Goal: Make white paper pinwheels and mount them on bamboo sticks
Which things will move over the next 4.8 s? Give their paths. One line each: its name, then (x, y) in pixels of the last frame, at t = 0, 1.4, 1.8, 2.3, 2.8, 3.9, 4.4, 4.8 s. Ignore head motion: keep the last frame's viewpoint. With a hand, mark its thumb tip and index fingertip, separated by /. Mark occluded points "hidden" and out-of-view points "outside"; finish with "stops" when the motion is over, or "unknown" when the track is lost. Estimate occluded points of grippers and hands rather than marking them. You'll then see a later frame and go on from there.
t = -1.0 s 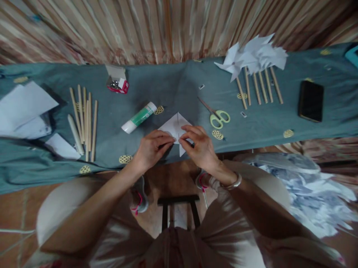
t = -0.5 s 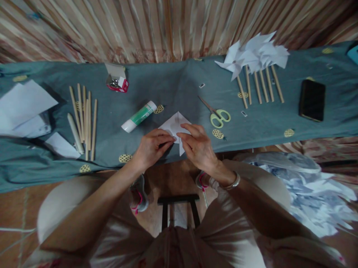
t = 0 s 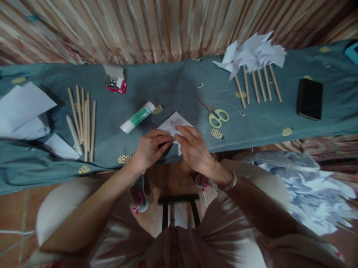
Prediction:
left hand: (171, 142)/(175, 141) (175, 147)/(175, 142) (173, 146)/(174, 146) (171, 153)/(172, 154) (174, 154)/(178, 150) stops
right hand: (182, 140)/(172, 137) (189, 136)/(179, 130) (187, 144)/(178, 136) (181, 144)/(180, 146) (181, 141)/(179, 144) (182, 141)/(174, 139) (181, 142)/(172, 141) (180, 146)/(170, 142)

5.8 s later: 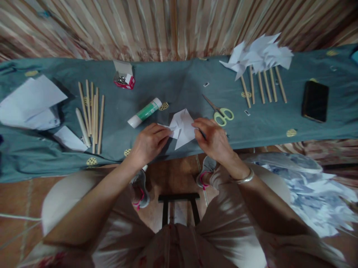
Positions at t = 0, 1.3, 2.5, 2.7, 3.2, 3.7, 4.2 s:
left hand: (169, 136)/(173, 134) (173, 132)/(172, 135) (174, 132)/(173, 135) (175, 131)/(173, 134) (173, 130)/(171, 132) (184, 150)/(184, 142) (174, 136)/(175, 130)
right hand: (196, 130)/(189, 127) (188, 137)/(181, 135) (188, 136)/(178, 132) (187, 136)/(177, 132) (184, 134)/(175, 135) (189, 132)/(179, 127) (195, 127)/(187, 119)

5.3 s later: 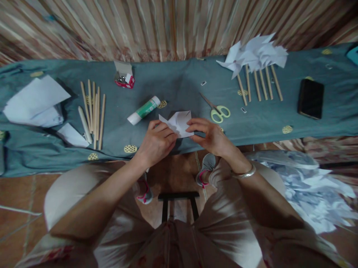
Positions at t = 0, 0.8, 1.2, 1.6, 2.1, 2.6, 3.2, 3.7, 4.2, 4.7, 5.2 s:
left hand: (177, 137)/(177, 139) (179, 144)/(183, 143) (180, 145)/(182, 143) (180, 145)/(182, 144) (180, 144)/(182, 143) (181, 142)/(181, 143) (181, 141)/(182, 142) (180, 141)/(182, 142) (180, 142)/(180, 143) (181, 142)/(182, 142) (180, 138)/(180, 141)
right hand: (191, 135)/(185, 134) (183, 135)/(181, 138) (182, 134)/(182, 137) (180, 135)/(182, 136) (181, 134)/(182, 135) (183, 135)/(182, 138) (185, 139)/(180, 136) (184, 139)/(178, 134) (186, 137)/(178, 136) (185, 135)/(177, 136) (196, 126)/(188, 119)

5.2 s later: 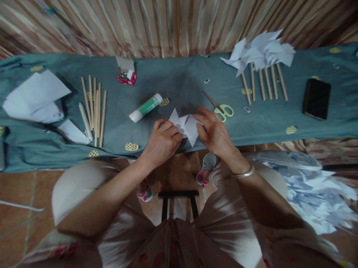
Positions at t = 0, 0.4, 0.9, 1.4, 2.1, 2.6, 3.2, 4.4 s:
left hand: (182, 137)/(182, 140) (174, 130)/(173, 132) (184, 146)/(183, 143) (184, 142)/(184, 140) (182, 144)/(183, 144) (182, 144)/(183, 139) (182, 144)/(185, 141) (145, 118)/(141, 107)
right hand: (198, 125)/(190, 117) (199, 126)/(194, 121) (197, 130)/(196, 128) (202, 131)/(193, 128) (191, 136)/(189, 136) (189, 133)/(187, 136) (187, 133)/(188, 135) (189, 113)/(187, 115)

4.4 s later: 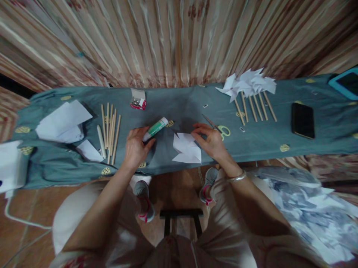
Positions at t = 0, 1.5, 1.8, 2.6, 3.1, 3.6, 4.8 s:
green and white glue stick: (156, 129) (200, 130) (202, 128) (196, 133) (194, 134) (192, 134) (191, 137)
white glue stick cap: (145, 138) hidden (159, 140) stops
left hand: (154, 138)/(151, 128) (167, 140)/(170, 131) (188, 166)/(190, 153) (190, 168)/(190, 156) stops
right hand: (193, 134)/(190, 135) (198, 127)/(197, 132) (190, 139)/(197, 137) (187, 144)/(191, 136) (186, 144)/(188, 135) (184, 145)/(187, 139) (184, 148)/(187, 141)

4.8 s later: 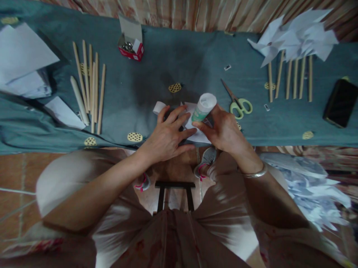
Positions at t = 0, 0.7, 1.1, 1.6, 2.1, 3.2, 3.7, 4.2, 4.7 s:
green and white glue stick: (202, 109) (203, 107) (210, 104) (228, 92) (215, 82) (202, 88) (192, 93) (157, 90) (158, 91)
white glue stick cap: (159, 108) (159, 108) (159, 108) (163, 106) (167, 103) (172, 102) (167, 103) (141, 100) (143, 102)
left hand: (196, 148)/(195, 132) (195, 147)/(195, 133) (197, 148)/(195, 132) (178, 121)/(175, 100) (170, 111)/(167, 96) (172, 110)/(171, 98) (172, 109)/(171, 98) (150, 101)/(148, 95) (182, 125)/(185, 126)
right hand: (193, 122)/(196, 114) (191, 121)/(197, 114) (196, 116)/(201, 113) (226, 89)/(221, 92) (216, 80)/(207, 83) (198, 88)/(196, 89) (185, 95)/(186, 97) (209, 115)/(204, 111) (214, 128)/(204, 119)

